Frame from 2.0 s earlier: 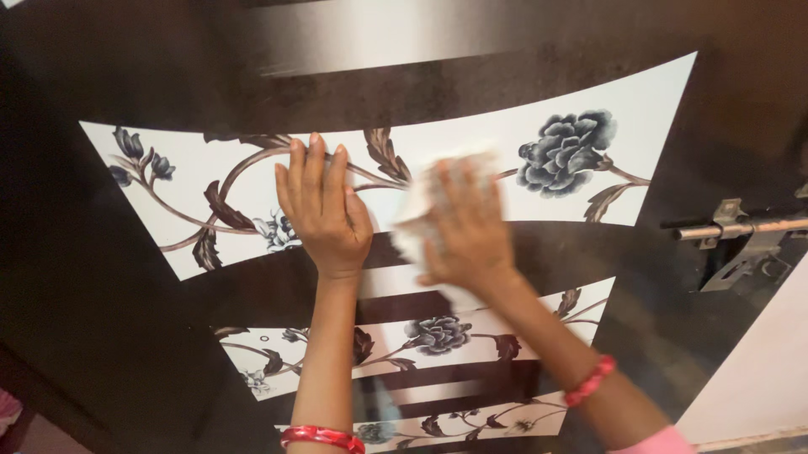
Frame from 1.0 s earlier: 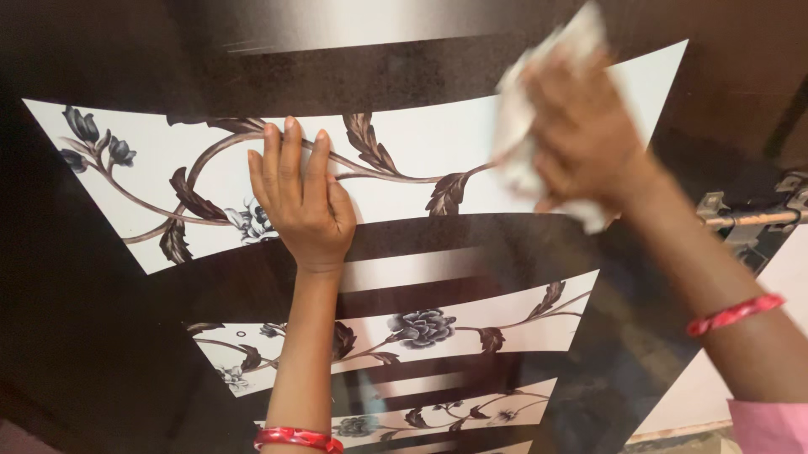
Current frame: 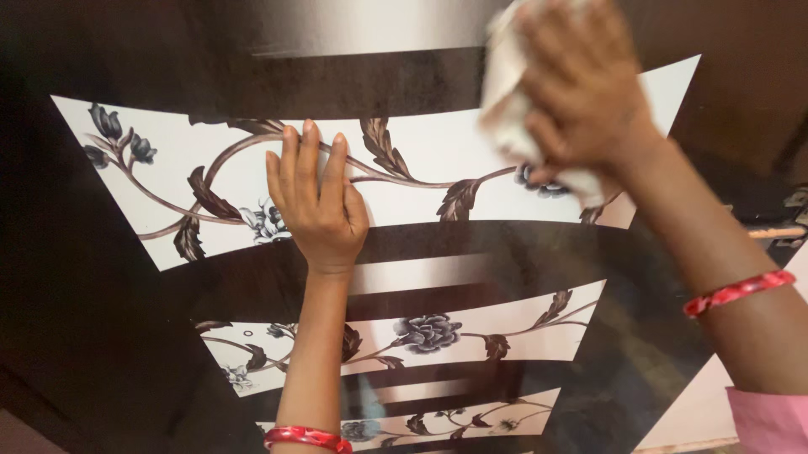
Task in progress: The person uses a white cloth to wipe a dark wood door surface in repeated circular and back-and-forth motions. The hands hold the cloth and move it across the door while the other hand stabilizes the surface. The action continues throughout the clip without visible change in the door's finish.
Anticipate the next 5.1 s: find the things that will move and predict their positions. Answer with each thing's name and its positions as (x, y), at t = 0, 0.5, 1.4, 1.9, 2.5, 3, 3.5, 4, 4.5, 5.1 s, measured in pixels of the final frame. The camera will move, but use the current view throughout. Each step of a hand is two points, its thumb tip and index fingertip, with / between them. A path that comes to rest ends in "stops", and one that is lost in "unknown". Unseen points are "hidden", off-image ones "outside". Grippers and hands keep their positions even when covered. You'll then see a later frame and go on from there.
white cloth: (545, 95) (513, 220) (447, 250) (441, 61) (406, 147) (416, 138) (299, 63) (211, 106) (554, 96) (186, 105)
left hand: (339, 180)/(340, 136) (340, 181)/(341, 138) (339, 178)/(329, 134) (354, 185)/(327, 140) (420, 209)/(406, 158) (449, 136)/(422, 84) (370, 38)/outside (238, 75)/(167, 35) (593, 124)/(623, 57) (212, 66)/(138, 21)
right hand: (531, 115)/(527, 72) (504, 260)/(492, 225) (463, 272)/(406, 239) (427, 74)/outside (443, 168)/(451, 93) (572, 114)/(583, 29) (574, 113)/(585, 33) (581, 111)/(591, 30) (621, 118)/(653, 20) (608, 105)/(597, 50)

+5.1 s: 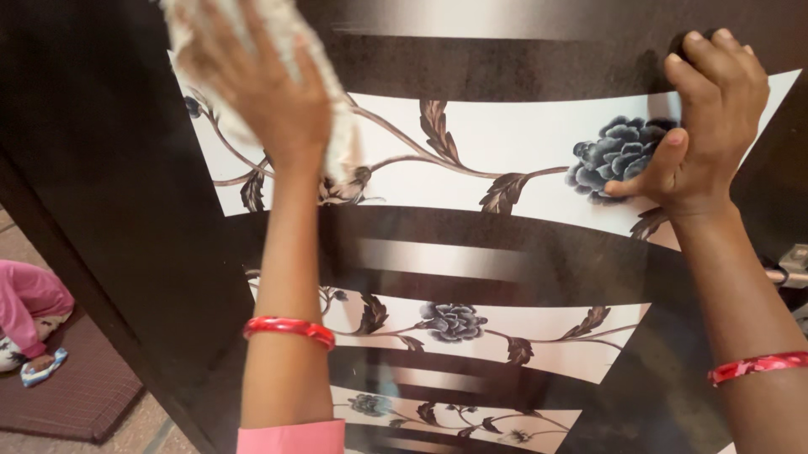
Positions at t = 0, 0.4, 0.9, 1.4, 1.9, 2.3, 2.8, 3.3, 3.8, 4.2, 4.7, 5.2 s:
white cloth: (263, 76) (301, 103) (570, 145) (266, 117) (336, 116) (561, 171) (310, 182) (299, 104) (586, 186) (404, 179) (253, 100) (591, 123)
left hand: (290, 43)/outside (319, 79)/(268, 41) (598, 173)/(628, 106) (308, 116)/(266, 66) (373, 113)/(331, 70) (589, 199)/(618, 138) (357, 183)/(331, 132) (341, 97)/(301, 39) (623, 227)/(668, 165) (440, 185)/(437, 135) (277, 86)/(231, 48) (626, 157)/(669, 82)
right hand: (671, 121)/(673, 61) (668, 123)/(662, 66) (672, 148)/(667, 74) (654, 154)/(658, 84) (678, 136)/(659, 79) (683, 133)/(663, 80) (667, 141)/(660, 85) (674, 132)/(658, 83) (704, 141)/(737, 48) (700, 138)/(708, 59) (691, 128)/(694, 63) (703, 136)/(709, 53)

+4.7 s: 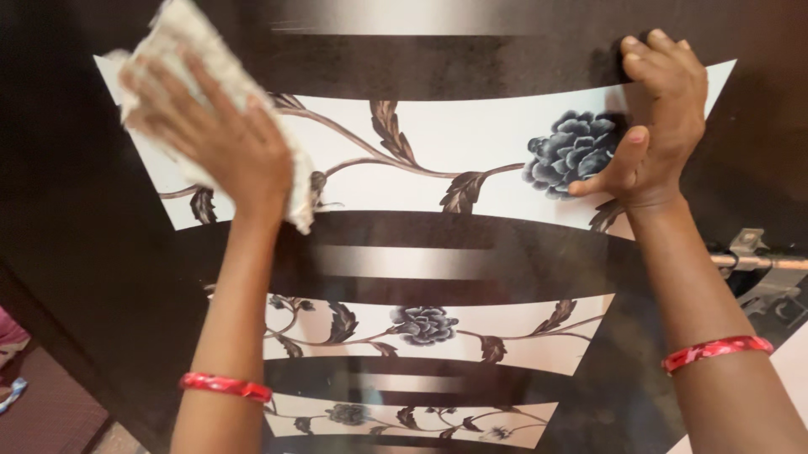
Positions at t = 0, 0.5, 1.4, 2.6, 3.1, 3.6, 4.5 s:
white cloth: (208, 116) (545, 122) (199, 165) (235, 250) (394, 253) (519, 265) (314, 239)
left hand: (233, 100)/(180, 65) (580, 153)/(612, 81) (235, 156)/(174, 119) (276, 244)/(247, 201) (429, 257)/(422, 213) (535, 290)/(561, 246) (353, 233)/(324, 191)
right hand: (629, 124)/(629, 61) (639, 131)/(642, 52) (628, 125)/(629, 67) (619, 141)/(620, 79) (635, 133)/(620, 80) (639, 138)/(628, 83) (635, 138)/(629, 82)

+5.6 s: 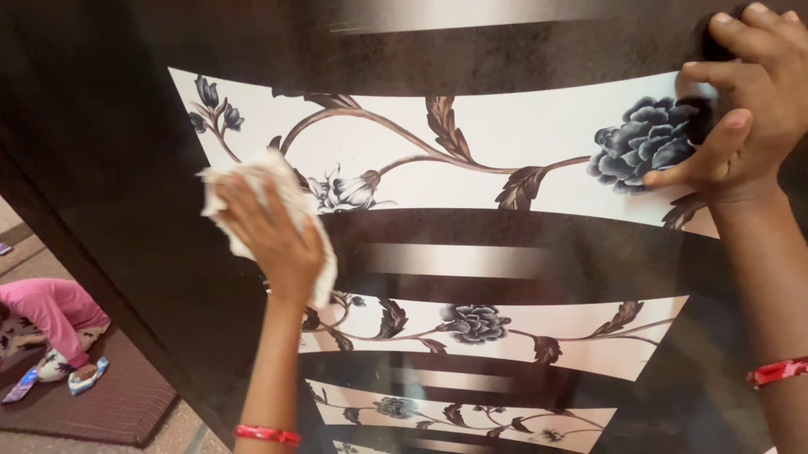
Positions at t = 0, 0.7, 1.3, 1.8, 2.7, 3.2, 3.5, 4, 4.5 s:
white cloth: (269, 221) (563, 154) (278, 172) (387, 41) (382, 45) (244, 76) (503, 41) (427, 76) (254, 154)
left hand: (302, 212)/(260, 178) (600, 170)/(620, 109) (314, 167)/(265, 124) outside (442, 3)/outside (261, 41)/(198, 11) (565, 9)/outside (470, 74)/(467, 1) (288, 141)/(233, 104)
right hand: (709, 120)/(695, 69) (730, 117)/(715, 48) (720, 107)/(706, 54) (719, 116)/(722, 47) (731, 124)/(745, 44) (730, 105)/(730, 48) (727, 114)/(740, 43) (714, 124)/(729, 53) (706, 106)/(709, 56)

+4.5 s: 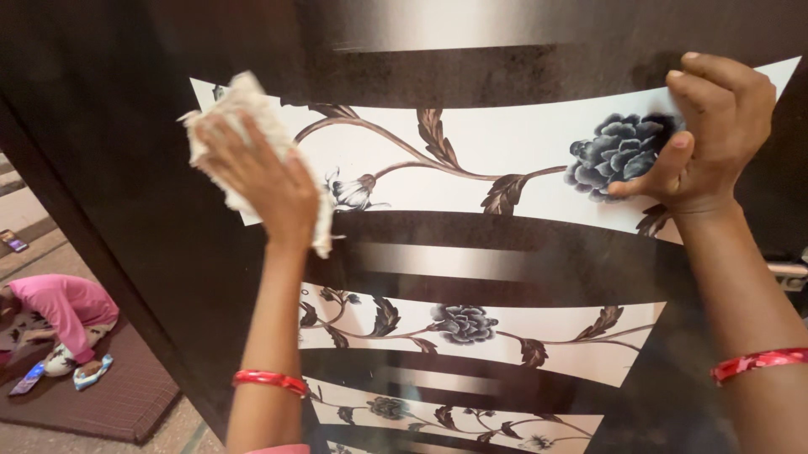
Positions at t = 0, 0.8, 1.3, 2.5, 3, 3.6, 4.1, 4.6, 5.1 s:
white cloth: (256, 158) (590, 138) (585, 165) (622, 140) (423, 86) (699, 147) (444, 170) (627, 210) (478, 114)
left hand: (288, 147)/(239, 112) (632, 155)/(616, 93) (412, 149)/(374, 94) (396, 168)/(358, 115) (378, 163)/(347, 119) (377, 163)/(368, 121) (375, 165)/(371, 123) (375, 166)/(371, 123) (369, 165)/(360, 123)
right hand: (669, 128)/(676, 82) (645, 138)/(633, 106) (646, 129)/(636, 109) (584, 144)/(627, 64) (396, 113)/(367, 41) (654, 140)/(707, 87) (422, 196)/(408, 143) (604, 202)/(639, 152) (464, 133)/(459, 62)

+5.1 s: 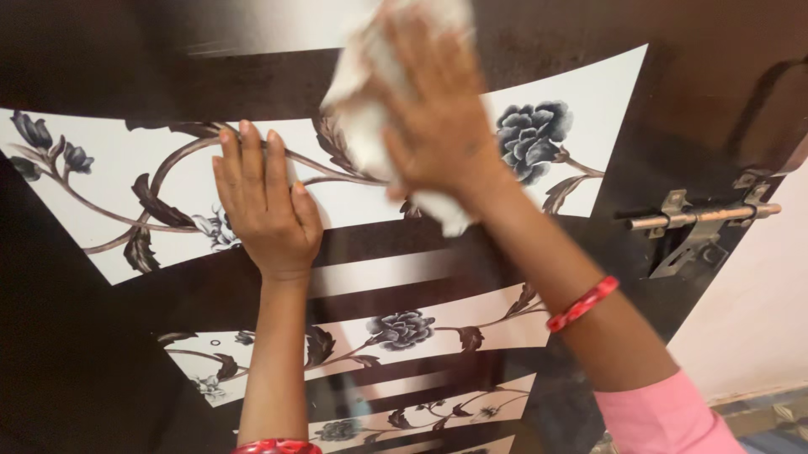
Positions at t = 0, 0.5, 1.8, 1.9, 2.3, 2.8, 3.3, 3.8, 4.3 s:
white cloth: (404, 107) (624, 132) (216, 112) (236, 72) (560, 61) (599, 142) (325, 176) (581, 176) (556, 218)
left hand: (291, 180)/(269, 132) (293, 179)/(276, 131) (313, 194)/(239, 149) (304, 188)/(246, 144) (298, 176)/(250, 128) (319, 174)/(270, 125) (317, 204)/(257, 144) (307, 184)/(278, 134) (311, 185)/(292, 135)
right hand: (391, 130)/(375, 51) (622, 109)/(676, 71) (204, 166)/(119, 111) (239, 110)/(182, 35) (519, 45)/outside (573, 117)/(647, 78) (295, 204)/(263, 145) (532, 173)/(607, 113) (527, 214)/(560, 168)

